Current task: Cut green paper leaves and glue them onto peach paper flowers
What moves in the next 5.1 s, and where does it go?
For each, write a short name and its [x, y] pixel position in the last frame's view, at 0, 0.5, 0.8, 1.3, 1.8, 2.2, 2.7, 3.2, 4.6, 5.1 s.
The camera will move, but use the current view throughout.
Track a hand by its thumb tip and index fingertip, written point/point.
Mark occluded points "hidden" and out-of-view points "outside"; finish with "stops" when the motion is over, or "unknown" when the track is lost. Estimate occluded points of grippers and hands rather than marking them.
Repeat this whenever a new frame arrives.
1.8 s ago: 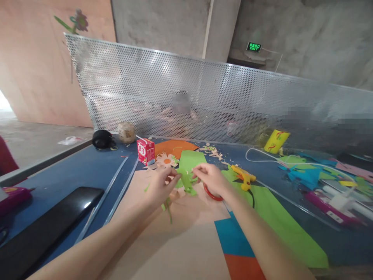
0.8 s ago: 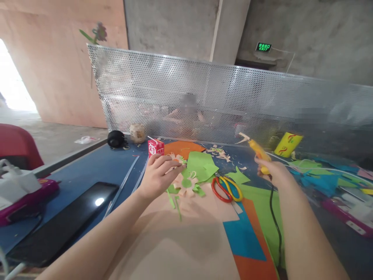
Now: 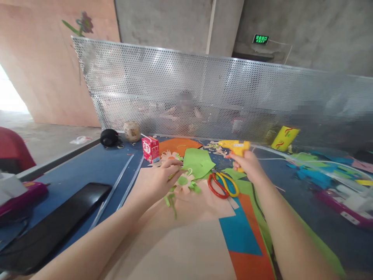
yellow hot glue gun: [235, 147] [206, 154] [208, 153] [207, 154] [204, 156] [205, 156] [206, 155] [205, 155] [260, 144] [261, 145]
green paper leaf strip with notched end: [178, 171] [177, 167] [176, 166] [163, 159] [167, 170] [168, 170] [169, 168] [167, 166] [228, 157] [233, 158]
left hand: [182, 172]/[185, 174] [180, 167]/[186, 170] [180, 167]/[184, 171] [169, 154]/[168, 157] [171, 155]/[172, 164] [178, 165]/[175, 167] [180, 166]/[180, 169] [179, 165]/[177, 164] [235, 164]/[229, 159] [239, 160]/[234, 159]
right hand: [229, 154]/[229, 152] [205, 168]/[206, 165] [206, 165]/[208, 163] [205, 167]/[207, 165] [204, 170]/[207, 168] [205, 170]/[207, 168] [206, 168]/[208, 166] [206, 169]/[207, 167] [248, 149]/[251, 148] [249, 149]/[251, 148]

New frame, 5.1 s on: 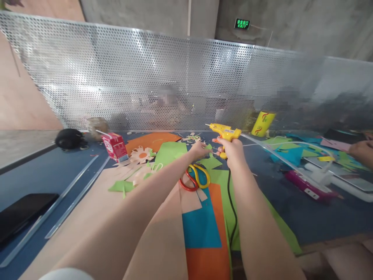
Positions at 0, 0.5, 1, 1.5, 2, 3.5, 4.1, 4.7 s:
yellow hot glue gun: [225, 132] [226, 131] [224, 134] [221, 135] [220, 138] [172, 148] stops
green paper leaf strip with notched end: [208, 149] [206, 145] [206, 141] [196, 140] [157, 172] hidden [137, 155] [136, 151]
left hand: [213, 150]/[209, 149] [203, 146]/[204, 146] [205, 144]/[204, 146] [197, 144]/[195, 146] [167, 163]/[165, 167] [138, 158]/[144, 162] [136, 158]/[140, 163] [134, 155]/[139, 158]
right hand: [217, 138]/[220, 136] [217, 137]/[221, 136] [212, 144]/[218, 141] [210, 143]/[216, 143] [210, 144]/[216, 144] [165, 157]/[174, 155] stops

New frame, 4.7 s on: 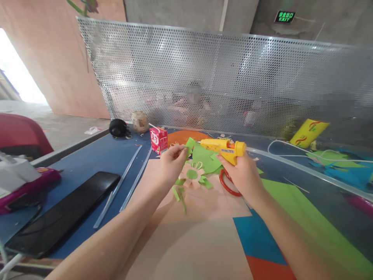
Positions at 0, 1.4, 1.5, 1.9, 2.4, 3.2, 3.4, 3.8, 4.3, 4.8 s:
yellow hot glue gun: [224, 148] [236, 146] [238, 149] [250, 157] [251, 160] [253, 165] stops
green paper leaf strip with notched end: [189, 146] [188, 145] [189, 145] [192, 147] [190, 156] [218, 158] [217, 163] [219, 165] [217, 159] [224, 164]
peach paper flower with green center: [192, 174] [192, 174] [192, 174] [192, 174] [192, 174] [192, 174] [191, 174] [190, 173] [188, 156] [197, 163]
left hand: [188, 150]/[190, 153] [188, 147]/[189, 151] [188, 148]/[189, 153] [191, 152]/[191, 157] [195, 156]/[194, 158] [194, 162]/[188, 162] [190, 172]/[182, 166] [190, 172]/[183, 167] [191, 157]/[182, 153] [195, 163]/[191, 164]
right hand: [219, 157]/[224, 155] [233, 150]/[234, 156] [235, 152]/[238, 163] [250, 155]/[253, 165] unknown

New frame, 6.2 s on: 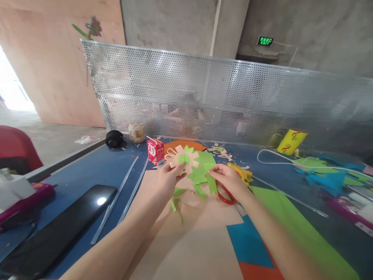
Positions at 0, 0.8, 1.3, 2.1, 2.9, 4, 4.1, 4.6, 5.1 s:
green paper leaf strip with notched end: [212, 182] [207, 190] [206, 189] [204, 189] [209, 189] [210, 185] [210, 186] [215, 191] [217, 193]
peach paper flower with green center: [184, 159] [193, 162] [197, 165] [196, 164] [200, 167] [194, 161] [195, 162] [200, 167] [200, 169]
left hand: [186, 163]/[182, 165] [195, 166]/[189, 170] [198, 169]/[192, 168] [197, 167]/[191, 169] [201, 171]/[197, 171] [195, 166]/[191, 168] [195, 166]/[191, 169] [197, 170]/[195, 171] [197, 174]/[197, 175]
right hand: [208, 171]/[211, 172] [202, 176]/[199, 173] [202, 175]/[200, 177] [203, 175]/[200, 176] [206, 175]/[205, 173] [208, 172]/[203, 171] [208, 173]/[203, 172] [209, 176]/[205, 176] [210, 178]/[208, 182]

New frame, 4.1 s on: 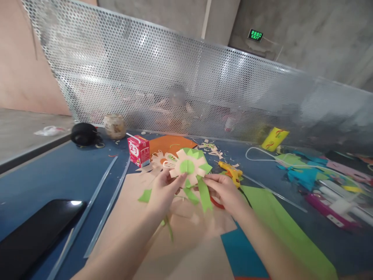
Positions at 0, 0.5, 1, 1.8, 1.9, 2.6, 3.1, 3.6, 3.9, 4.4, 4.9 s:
green paper leaf strip with notched end: [205, 194] [209, 199] [212, 202] [211, 200] [210, 200] [211, 198] [210, 198] [209, 200] [208, 200] [208, 199] [212, 201]
peach paper flower with green center: [187, 167] [193, 172] [195, 175] [191, 171] [191, 171] [196, 171] stops
left hand: [188, 173]/[182, 175] [190, 177]/[187, 176] [190, 182]/[190, 181] [193, 176]/[187, 179] [192, 176]/[187, 178] [191, 175]/[189, 184] [191, 174]/[189, 180] [189, 174]/[188, 179] [188, 173]/[187, 180] [187, 173]/[185, 180] [188, 174]/[184, 182]
right hand: [202, 179]/[196, 177] [202, 182]/[198, 181] [204, 184]/[201, 188] [204, 183]/[197, 183] [203, 182]/[197, 182] [204, 179]/[198, 180] [205, 180]/[198, 179] [206, 181]/[198, 182] [206, 181]/[198, 183] [206, 185]/[199, 185] [205, 182]/[199, 181]

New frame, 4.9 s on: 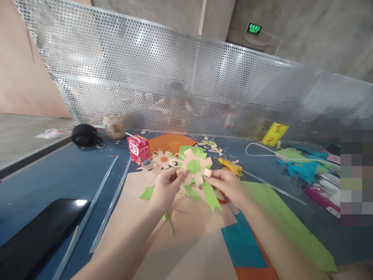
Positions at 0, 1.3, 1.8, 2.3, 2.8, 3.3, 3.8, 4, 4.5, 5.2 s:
green paper leaf strip with notched end: [211, 196] [206, 195] [208, 198] [204, 196] [195, 196] [200, 200] [201, 196] [205, 200] [208, 198] [210, 200]
left hand: [187, 171]/[184, 179] [190, 174]/[189, 177] [192, 175]/[191, 178] [191, 174]/[187, 179] [186, 167]/[183, 170] [192, 175]/[186, 175] [192, 176]/[188, 175] [195, 177]/[192, 175] [192, 174]/[188, 174] [197, 177]/[193, 176]
right hand: [204, 178]/[198, 178] [203, 175]/[202, 177] [202, 177]/[201, 178] [202, 177]/[200, 180] [201, 181]/[197, 182] [198, 189]/[192, 178] [199, 189]/[195, 179] [199, 191]/[195, 178] [201, 190]/[198, 180] [202, 179]/[199, 179]

